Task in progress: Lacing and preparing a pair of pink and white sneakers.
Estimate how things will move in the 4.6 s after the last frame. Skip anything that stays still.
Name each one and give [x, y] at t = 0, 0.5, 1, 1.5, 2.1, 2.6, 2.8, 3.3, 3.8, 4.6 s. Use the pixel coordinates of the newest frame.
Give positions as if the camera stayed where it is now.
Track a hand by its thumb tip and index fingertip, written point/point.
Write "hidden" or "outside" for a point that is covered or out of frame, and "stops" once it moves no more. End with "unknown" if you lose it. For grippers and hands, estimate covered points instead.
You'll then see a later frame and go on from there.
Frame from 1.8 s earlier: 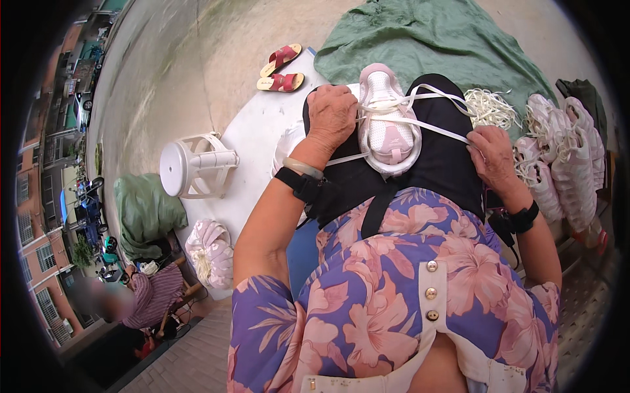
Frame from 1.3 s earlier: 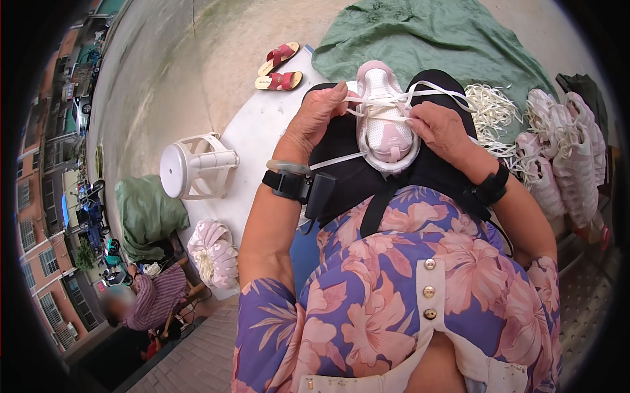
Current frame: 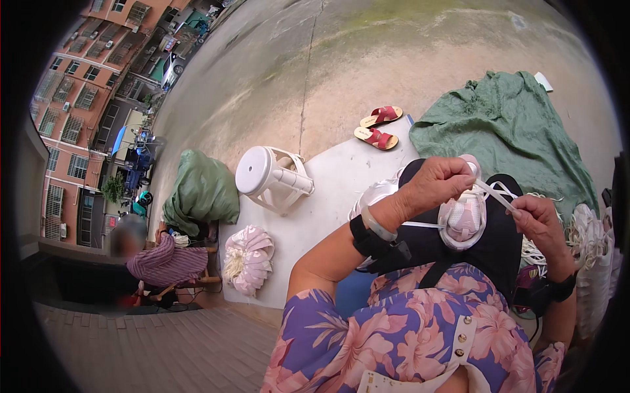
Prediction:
pink and white sneaker: [463, 204] [464, 191] [464, 193] [462, 197] [468, 199] stops
white shoelace: [479, 190] [476, 193] [466, 193] [465, 194] [471, 196] [467, 193] stops
left hand: [473, 183]/[470, 192] [462, 206]/[464, 194] [465, 217]/[457, 218] [459, 230]/[457, 228] [463, 231]/[462, 227] [456, 211]/[455, 206] [454, 211]/[453, 205] [455, 209]/[455, 205] stops
right hand: [516, 213]/[512, 217] [455, 225]/[456, 231] [467, 226]/[466, 235] [468, 223]/[472, 232] [468, 228]/[472, 232] [477, 209]/[479, 197] [475, 212]/[477, 201] [472, 212]/[475, 203] [473, 211]/[475, 202] [473, 203]/[475, 198]

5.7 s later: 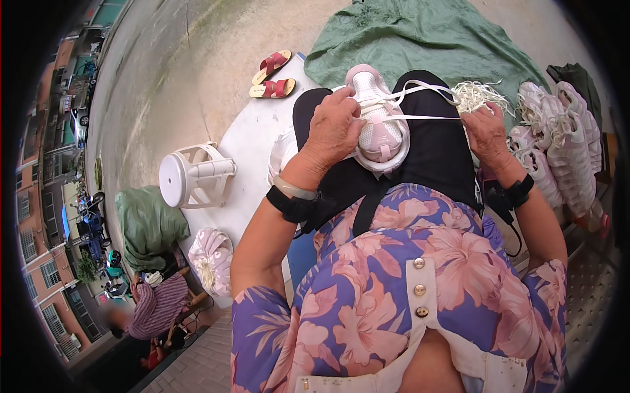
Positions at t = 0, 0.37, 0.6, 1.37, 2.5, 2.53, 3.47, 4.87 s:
left hand: [360, 121]/[353, 114] [370, 118]/[369, 112] [380, 116]/[379, 110] [361, 122]/[360, 120] [369, 126]/[369, 111] [370, 127]/[369, 111] [344, 159]/[341, 159] [371, 122]/[370, 117]
right hand: [471, 123]/[467, 120] [466, 135]/[464, 117] [399, 133]/[401, 110] [399, 128]/[401, 100] [390, 93]/[391, 102] [388, 95]/[391, 104] [388, 86]/[388, 99] unknown

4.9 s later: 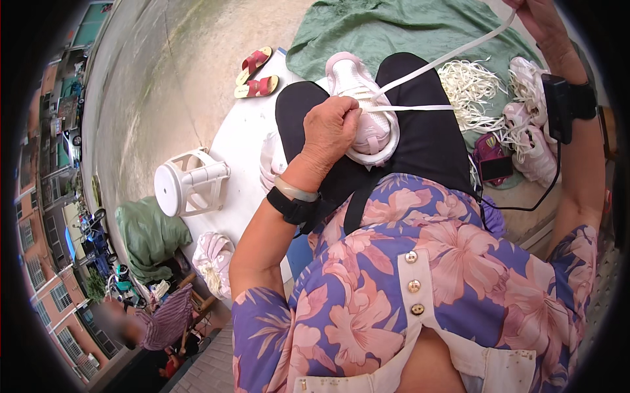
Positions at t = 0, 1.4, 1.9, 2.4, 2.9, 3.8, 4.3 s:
left hand: [354, 113]/[352, 108] [348, 96]/[349, 92] [349, 93]/[350, 90] [349, 100]/[349, 91] [347, 121]/[350, 111] [355, 118]/[355, 111] [358, 113]/[353, 108]

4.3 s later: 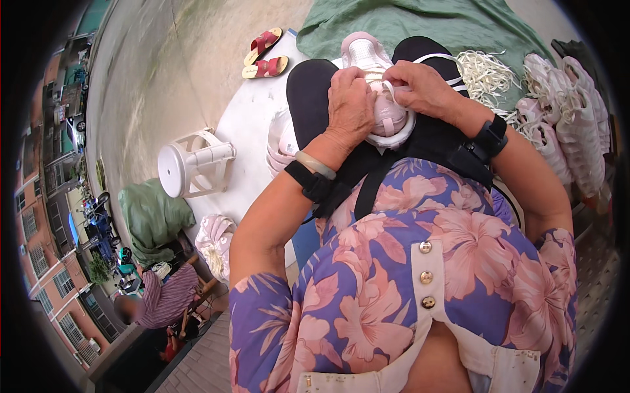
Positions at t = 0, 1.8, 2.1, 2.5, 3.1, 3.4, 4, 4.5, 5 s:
left hand: [372, 94]/[367, 89] [271, 142]/[270, 142] [188, 152]/[188, 154] [330, 118]/[332, 129] [342, 83]/[344, 96] [337, 86]/[343, 97] [345, 94]/[347, 101] [355, 91]/[346, 97] [368, 114]/[353, 94]
right hand: [396, 96]/[387, 84] [504, 97]/[502, 89] [553, 71]/[552, 65] [426, 100]/[429, 110] [404, 75]/[405, 82] [399, 80]/[401, 86] [396, 86]/[406, 86] [399, 88]/[405, 79] [392, 102]/[393, 89]

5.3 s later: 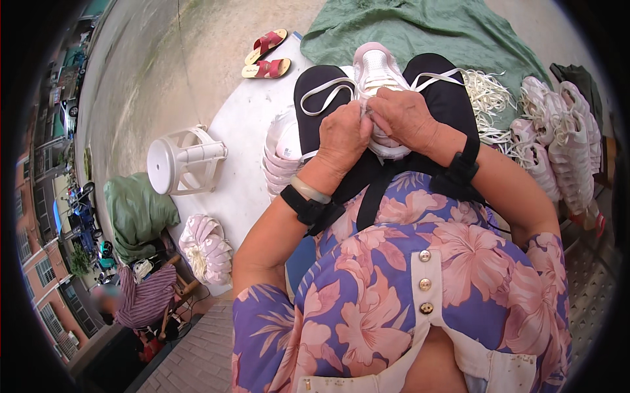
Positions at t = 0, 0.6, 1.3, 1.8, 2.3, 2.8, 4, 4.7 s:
white shoelace: [380, 84] [379, 78] [382, 94] [381, 97] [379, 95] [394, 91] [378, 94] [381, 92]
left hand: [368, 115]/[359, 114] [368, 103]/[364, 102] [357, 115]/[352, 103] [350, 101]/[355, 103] [363, 117]/[361, 106] [391, 106]/[390, 100] [249, 182]/[243, 181] [354, 118]/[348, 115]
right hand: [375, 117]/[377, 111] [375, 104]/[375, 101] [492, 149]/[492, 140] [434, 135]/[429, 122] [482, 137]/[479, 129] [409, 122]/[409, 104] [411, 115]/[407, 92] [405, 92]/[408, 96]

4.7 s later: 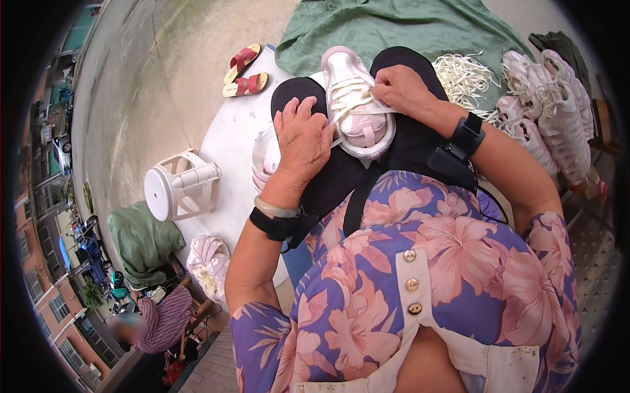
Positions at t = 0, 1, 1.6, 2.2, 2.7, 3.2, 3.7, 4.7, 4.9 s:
left hand: [329, 126]/[323, 124] [360, 127]/[349, 131] [308, 183]/[312, 186] [310, 189]/[310, 195] [277, 161]/[279, 154] [274, 150]/[278, 142] [368, 207]/[379, 199] [252, 176]/[255, 173] [244, 182]/[243, 182]
right hand: [377, 91]/[382, 94] [372, 78]/[375, 82] [376, 82]/[373, 85] [375, 97]/[374, 94] [393, 108]/[391, 100] [401, 106]/[399, 103] [376, 108]/[372, 99] [475, 92]/[470, 74] [487, 121]/[487, 105]

